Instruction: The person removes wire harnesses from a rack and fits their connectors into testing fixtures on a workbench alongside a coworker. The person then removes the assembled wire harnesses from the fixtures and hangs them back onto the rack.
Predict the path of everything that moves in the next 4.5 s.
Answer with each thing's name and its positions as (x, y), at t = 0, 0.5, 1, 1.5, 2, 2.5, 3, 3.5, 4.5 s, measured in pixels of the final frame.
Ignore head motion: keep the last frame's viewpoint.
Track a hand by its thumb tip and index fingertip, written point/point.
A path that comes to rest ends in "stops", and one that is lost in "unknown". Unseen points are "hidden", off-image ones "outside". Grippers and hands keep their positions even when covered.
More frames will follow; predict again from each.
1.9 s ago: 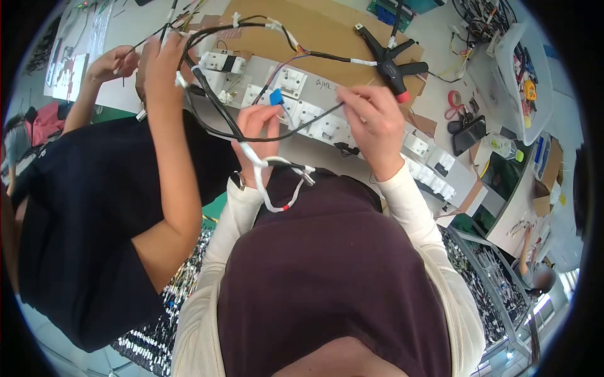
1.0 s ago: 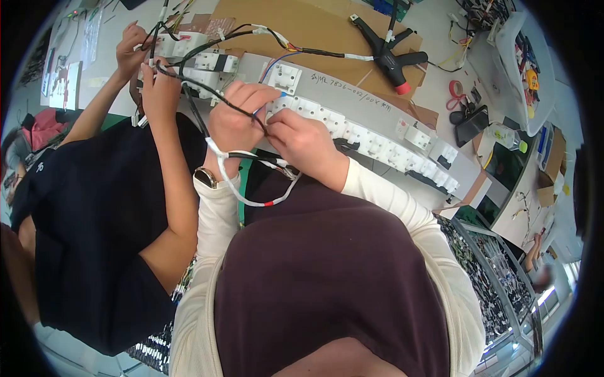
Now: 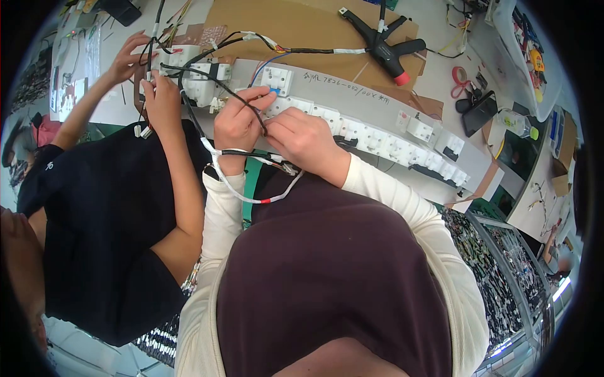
black wire harness with white and red tape: (206, 141) (207, 136) (216, 127) (212, 139) (223, 115) (360, 174) (548, 175) (316, 92) (266, 130)
left hand: (258, 108)/(272, 93) (256, 103)/(269, 94) (262, 92)/(266, 85) (264, 139)/(257, 138) (317, 223)/(328, 215) (278, 178)/(281, 169) (363, 203)/(373, 195) (275, 203)/(289, 208) (265, 143)/(288, 150)
right hand: (274, 138)/(272, 132) (271, 128)/(272, 120) (274, 120)/(282, 101) (293, 162)/(297, 151) (324, 194)/(303, 188) (386, 300)/(364, 287) (483, 335)/(492, 342) (331, 148)/(330, 141) (329, 158)/(328, 144)

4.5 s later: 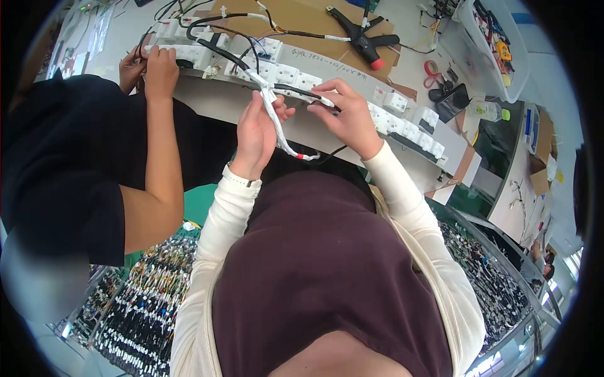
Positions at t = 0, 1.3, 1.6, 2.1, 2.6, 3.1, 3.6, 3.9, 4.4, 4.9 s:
black wire harness with white and red tape: (257, 78) (272, 61) (276, 56) (252, 52) (259, 48) (286, 57) (322, 34) (346, 51) (373, 51) (361, 41)
left hand: (254, 91)/(274, 98) (286, 84)/(274, 75) (284, 87)/(271, 74) (289, 94)/(265, 95) (283, 94)/(259, 85) (287, 163)/(287, 155) (269, 139)/(270, 138) (316, 201)/(311, 217) (324, 163)/(317, 157) (397, 180)/(395, 176)
right hand: (312, 110)/(311, 96) (313, 94)/(324, 84) (309, 94)/(322, 75) (287, 83)/(290, 63) (296, 82)/(300, 72) (286, 154)/(284, 145) (370, 141)/(369, 118) (404, 130)/(401, 123) (452, 109)/(433, 106) (451, 113)/(433, 113)

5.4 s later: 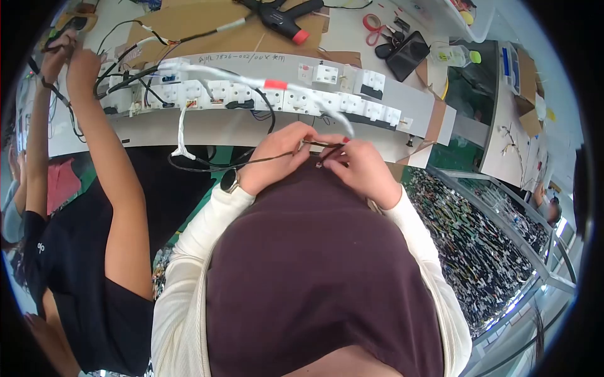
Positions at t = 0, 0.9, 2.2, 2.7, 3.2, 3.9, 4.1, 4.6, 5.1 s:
black wire harness with white and red tape: (179, 66) (150, 77) (147, 77) (148, 73) (165, 86) (172, 69) (165, 64) (176, 53) (166, 69)
left hand: (308, 148)/(311, 140) (264, 121)/(271, 113) (262, 104)/(263, 81) (264, 117)/(257, 118) (342, 188)/(339, 182) (349, 116)/(344, 114) (337, 103)/(334, 99) (330, 76)/(328, 71) (326, 77)/(327, 73)
right hand: (331, 162)/(320, 147) (315, 140)/(302, 138) (303, 109)/(301, 103) (301, 108)/(315, 78) (387, 99)/(373, 135) (349, 129)/(346, 128) (352, 113)/(350, 107) (351, 68)/(351, 62) (341, 69)/(339, 62)

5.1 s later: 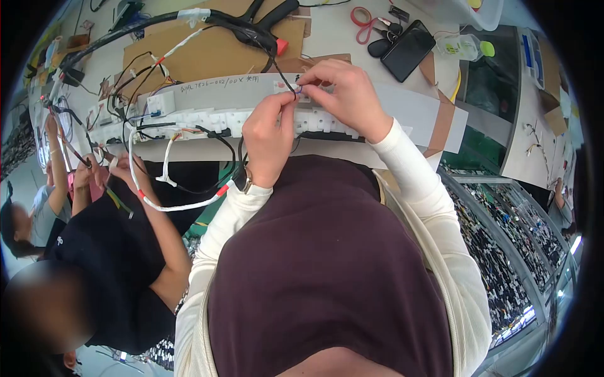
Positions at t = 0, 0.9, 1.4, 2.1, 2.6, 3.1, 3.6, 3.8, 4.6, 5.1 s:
left hand: (291, 101)/(291, 97) (295, 107)/(289, 101) (295, 111)/(278, 91) (258, 181)/(263, 177) (216, 173)/(207, 165) (221, 158)/(189, 142) (212, 157)/(194, 148) (199, 158)/(180, 156) (189, 155)/(176, 163) (180, 153)/(167, 155)
right hand: (308, 88)/(307, 80) (307, 96)/(307, 90) (307, 95)/(303, 90) (300, 100)/(301, 89) (300, 102)/(304, 92) (300, 103)/(302, 92) stops

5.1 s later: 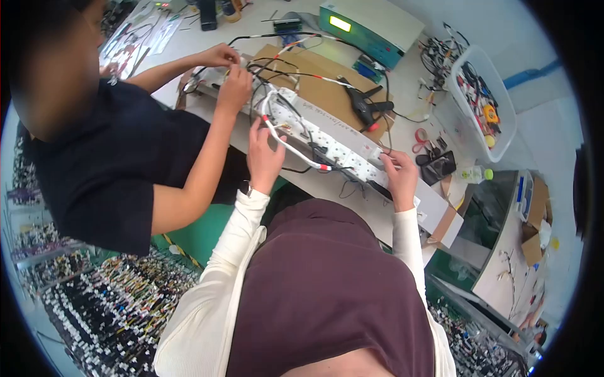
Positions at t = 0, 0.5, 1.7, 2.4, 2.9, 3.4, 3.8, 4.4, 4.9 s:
black wire harness with white and red tape: (271, 91) (276, 93) (274, 93) (279, 88) (279, 89) (276, 88) (280, 88) (286, 82) (301, 78)
left hand: (282, 138)/(270, 132) (252, 107)/(259, 107) (271, 120)/(271, 118) (266, 105)/(265, 103) (269, 105)/(265, 107) (261, 89)/(261, 93) (261, 99)/(260, 101) (269, 76)/(271, 81) (272, 81)/(274, 82)

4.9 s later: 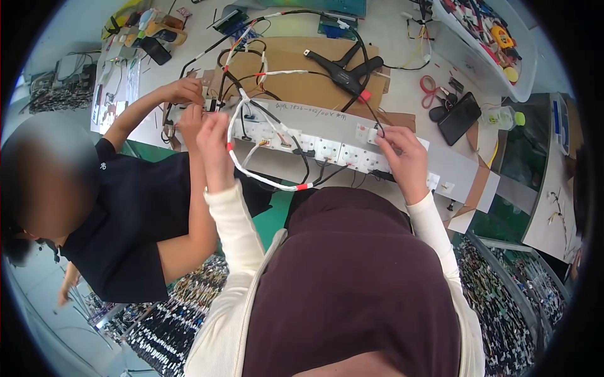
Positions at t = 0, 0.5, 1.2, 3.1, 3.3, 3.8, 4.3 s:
black wire harness with white and red tape: (244, 98) (242, 101) (242, 103) (237, 110) stops
left hand: (221, 113)/(225, 111) (224, 128)/(223, 125) (239, 129)/(243, 128) (237, 160)/(238, 147) (235, 147)/(234, 141) (245, 143)/(245, 139) (227, 138)/(230, 136)

